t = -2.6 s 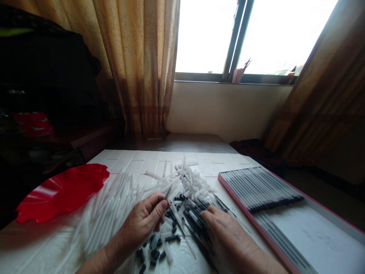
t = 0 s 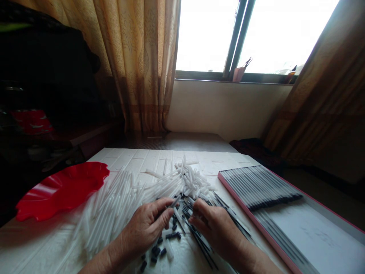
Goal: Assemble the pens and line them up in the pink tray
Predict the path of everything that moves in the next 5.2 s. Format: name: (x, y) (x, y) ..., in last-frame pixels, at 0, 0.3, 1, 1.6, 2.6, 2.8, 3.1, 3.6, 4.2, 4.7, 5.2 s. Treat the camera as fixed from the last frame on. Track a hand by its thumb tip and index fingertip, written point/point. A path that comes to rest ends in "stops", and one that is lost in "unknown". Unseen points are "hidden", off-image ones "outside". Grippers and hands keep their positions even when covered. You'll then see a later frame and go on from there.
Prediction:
translucent pen barrel with refill: (172, 205) (176, 210) (176, 219) (176, 221) (177, 232) (178, 232) (178, 230) (178, 231) (180, 221) (185, 207) (238, 185)
clear pen cap: hidden (188, 207) (194, 213) (193, 217) (187, 231) (187, 229) (185, 228) (185, 228) (187, 219) (204, 192) (253, 159)
left hand: (174, 209)/(180, 208) (175, 215)/(184, 208) (177, 227)/(193, 215) (177, 227)/(193, 217) (181, 239)/(194, 240) (179, 237)/(191, 239) (178, 235)/(191, 234) (181, 235)/(192, 239) (178, 227)/(185, 226) (174, 220)/(174, 229) (177, 223)/(181, 211)
right hand: (193, 217)/(196, 220) (193, 213)/(191, 216) (192, 214)/(185, 215) (191, 217)/(183, 220) (187, 234)/(191, 251) (185, 233)/(190, 249) (183, 230)/(189, 248) (180, 232)/(183, 247) (189, 216)/(199, 232) (198, 195)/(197, 203) (240, 181)/(232, 173)

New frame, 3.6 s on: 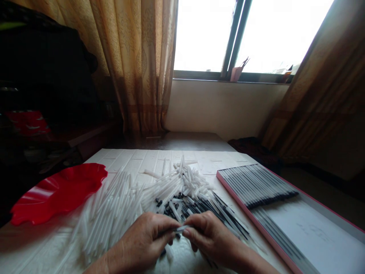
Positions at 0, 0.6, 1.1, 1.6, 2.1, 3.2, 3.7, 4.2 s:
translucent pen barrel with refill: (177, 230) (180, 220) (184, 207) (236, 184) hidden hidden hidden hidden
clear pen cap: (184, 228) (186, 218) (203, 191) (250, 158) hidden hidden hidden hidden
left hand: (180, 234)/(192, 238) (177, 226)/(184, 225) (173, 220)/(174, 229) (176, 222)/(181, 210) (173, 219)/(179, 210) (150, 193)/(155, 186) (131, 183)/(135, 177) (128, 186)/(127, 178)
right hand: (180, 231)/(183, 246) (188, 216)/(198, 231) (196, 194)/(195, 202) (238, 180)/(230, 172) unknown

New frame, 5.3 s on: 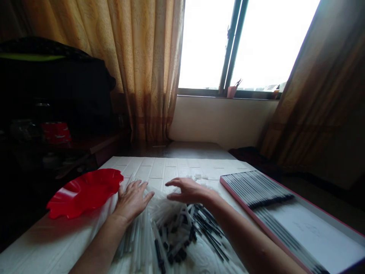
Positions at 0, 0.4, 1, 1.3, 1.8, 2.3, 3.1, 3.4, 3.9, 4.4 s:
left hand: (150, 192)/(147, 183) (149, 189)/(148, 182) (152, 191)/(149, 182) (152, 192)/(150, 182) (157, 191)/(158, 185) (201, 255)/(206, 237) (176, 213)/(172, 224) (174, 208)/(171, 217) (172, 210)/(172, 207) (175, 199)/(176, 198)
right hand: (168, 198)/(165, 186) outside outside (170, 260)/(169, 259) (189, 216)/(182, 212) (220, 182)/(213, 179) (217, 219)/(218, 224) (218, 225)/(217, 225) (221, 215)/(223, 227) (221, 204)/(211, 190)

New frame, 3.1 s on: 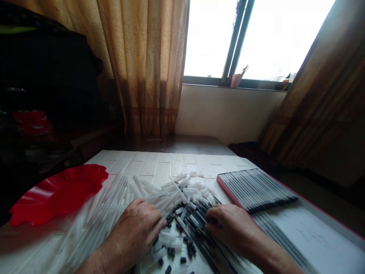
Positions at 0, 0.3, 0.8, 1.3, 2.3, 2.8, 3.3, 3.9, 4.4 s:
translucent pen barrel: hidden hidden hidden hidden (169, 214) (173, 228) (180, 230) stops
black ink refill: hidden hidden hidden hidden (216, 189) (205, 204) (233, 232) (223, 223) (208, 222)
left hand: (163, 219)/(158, 231) (162, 213)/(158, 222) (160, 213)/(160, 210) (163, 203)/(165, 200) (167, 213)/(167, 216) (179, 230)/(181, 230) (182, 232)/(185, 233) (186, 234)/(186, 231) (186, 236)/(187, 232)
right hand: (211, 225)/(211, 231) (211, 231)/(211, 232) (215, 221)/(217, 235) (216, 209)/(206, 192) (216, 191)/(224, 169) (206, 207)/(214, 182) (233, 236)/(279, 212) (223, 227)/(257, 203) (212, 223)/(229, 201)

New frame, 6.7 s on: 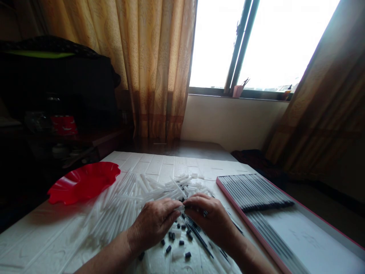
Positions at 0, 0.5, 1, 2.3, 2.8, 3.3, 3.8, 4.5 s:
left hand: (180, 211)/(184, 209) (180, 212)/(185, 210) (183, 218)/(182, 224) (179, 214)/(182, 216) (180, 215)/(182, 218) (180, 216)/(182, 217) (180, 216)/(183, 218) (175, 207)/(173, 206)
right hand: (186, 209)/(182, 209) (183, 209)/(182, 211) (184, 206)/(194, 225) (191, 211)/(190, 217) (186, 212)/(186, 214) (185, 215)/(188, 218) (184, 214)/(192, 224) (192, 203)/(198, 219)

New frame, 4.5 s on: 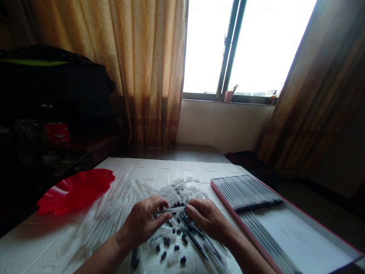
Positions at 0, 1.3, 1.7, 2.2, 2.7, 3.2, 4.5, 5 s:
translucent pen barrel: (171, 210) (173, 208) (163, 203) (163, 206) (171, 209) stops
left hand: (169, 211)/(168, 210) (167, 210)/(165, 211) (163, 204)/(162, 210) (164, 206)/(164, 211) (166, 210)/(164, 215) (165, 210)/(164, 215) (166, 209)/(165, 219) (166, 210)/(163, 221)
right hand: (186, 206)/(192, 222) (185, 201)/(193, 217) (193, 212)/(194, 215) (196, 229)/(188, 226) (195, 212)/(191, 215) (193, 210)/(190, 213) (189, 206)/(184, 207) (189, 204)/(183, 206)

